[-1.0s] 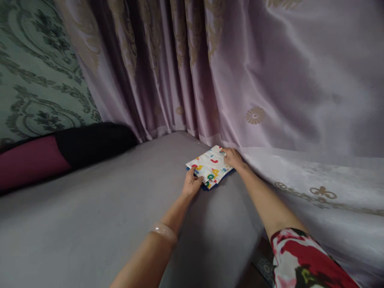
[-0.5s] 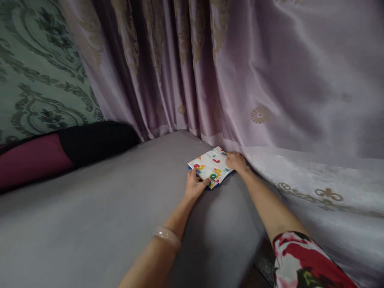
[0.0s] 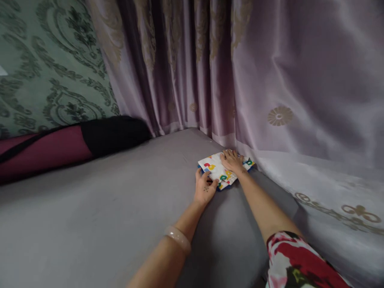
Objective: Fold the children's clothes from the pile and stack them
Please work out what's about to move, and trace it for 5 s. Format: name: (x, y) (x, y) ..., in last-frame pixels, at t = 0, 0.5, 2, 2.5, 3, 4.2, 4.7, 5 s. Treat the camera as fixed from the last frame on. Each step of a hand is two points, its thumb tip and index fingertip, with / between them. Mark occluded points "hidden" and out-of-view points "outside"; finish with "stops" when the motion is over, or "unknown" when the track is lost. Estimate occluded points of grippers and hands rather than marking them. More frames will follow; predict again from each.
left hand: (218, 180)/(212, 172) (204, 186)/(202, 179) (26, 236)/(20, 229) stops

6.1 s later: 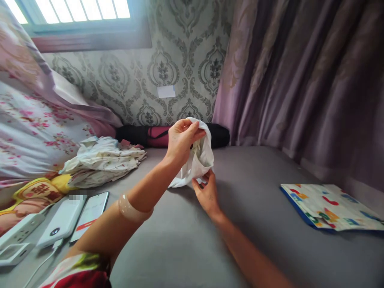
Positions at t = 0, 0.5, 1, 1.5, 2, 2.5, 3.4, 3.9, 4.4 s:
white baby shirt with bear print: (196, 158) (199, 168) (204, 202) (202, 202) (202, 200) (199, 200) (197, 160) (196, 170) (202, 162)
left hand: (203, 119)/(197, 124) (172, 129)/(167, 132) (180, 172)/(179, 170) (183, 173)/(182, 172) (181, 166)/(179, 173) (177, 168)/(173, 173) (175, 141)/(173, 142) (180, 137)/(177, 141) (177, 132)/(178, 134)
right hand: (194, 178)/(203, 169) (231, 160)/(230, 159) (228, 172)/(227, 174) (220, 173)/(220, 173) (220, 169)/(219, 171) (219, 169)/(220, 175) (226, 143)/(225, 145) (226, 138)/(226, 140) (228, 129)/(226, 133)

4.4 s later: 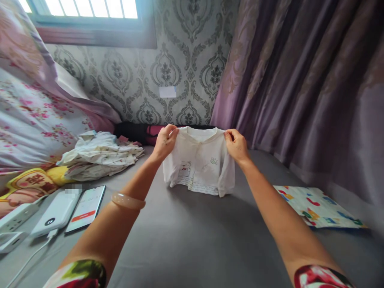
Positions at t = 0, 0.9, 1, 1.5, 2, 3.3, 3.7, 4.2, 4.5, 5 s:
white baby shirt with bear print: (199, 161) (195, 218) (195, 217) (195, 205) (194, 199) (193, 193) stops
left hand: (178, 131)/(178, 133) (175, 163)/(173, 165) (178, 170)/(176, 173) (180, 166)/(179, 168) (183, 164)/(181, 166) (212, 174)/(214, 172) (218, 177)/(215, 170) (217, 176)/(215, 171) (217, 177)/(215, 171) (216, 174)/(215, 169)
right hand: (225, 131)/(223, 135) (216, 164)/(216, 167) (214, 171)/(214, 174) (209, 170)/(211, 171) (206, 164)/(205, 167) (234, 194)/(235, 188) (249, 182)/(243, 179) (256, 182)/(259, 187) (254, 184)/(259, 186) (254, 175)/(256, 177)

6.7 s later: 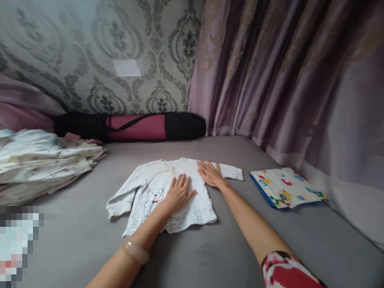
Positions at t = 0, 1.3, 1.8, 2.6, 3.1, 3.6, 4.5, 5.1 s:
left hand: (196, 192)/(190, 179) (123, 199)/(111, 207) (92, 200)/(103, 190) (91, 192)/(89, 195) (96, 191)/(91, 199) (85, 179)/(84, 182) (84, 184)/(86, 186) (83, 184)/(85, 185)
right hand: (199, 170)/(198, 163) (171, 167)/(173, 159) (145, 172)/(150, 163) unknown

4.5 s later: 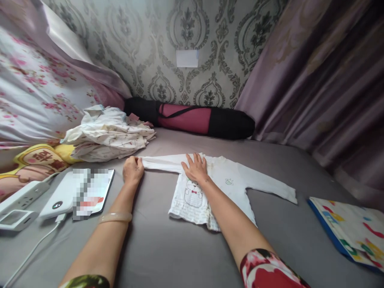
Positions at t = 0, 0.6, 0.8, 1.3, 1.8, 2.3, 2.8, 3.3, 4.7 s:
left hand: (140, 159)/(140, 161) (140, 159)/(140, 160) (139, 159)/(140, 160) (138, 157)/(137, 160) (148, 174)/(144, 177) (176, 215)/(173, 206) (175, 211)/(176, 202) (170, 212)/(172, 208) (215, 237)/(208, 225)
right hand: (183, 163)/(187, 155) (185, 161)/(187, 154) (183, 161)/(187, 154) (191, 156)/(194, 150) (259, 212)/(254, 211) (257, 235)/(249, 216) (257, 234)/(251, 214) (263, 236)/(252, 217) (220, 241)/(217, 227)

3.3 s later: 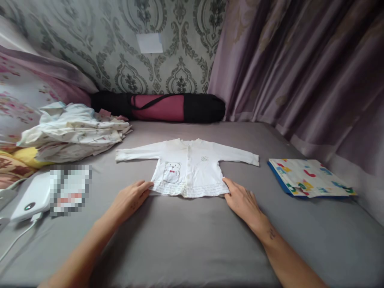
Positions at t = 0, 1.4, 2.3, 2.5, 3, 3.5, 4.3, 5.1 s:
left hand: (150, 190)/(154, 187) (189, 200)/(185, 193) (189, 193)/(187, 193) (189, 191)/(190, 193) (184, 189)/(187, 190) (189, 195)/(197, 185) (189, 195)/(196, 185) (189, 196)/(194, 182)
right hand: (230, 192)/(223, 181) (194, 202)/(192, 192) (194, 181)/(198, 188) (193, 180)/(194, 187) (190, 196)/(186, 198) (199, 181)/(197, 167) (193, 146)/(196, 140) (199, 191)/(194, 175)

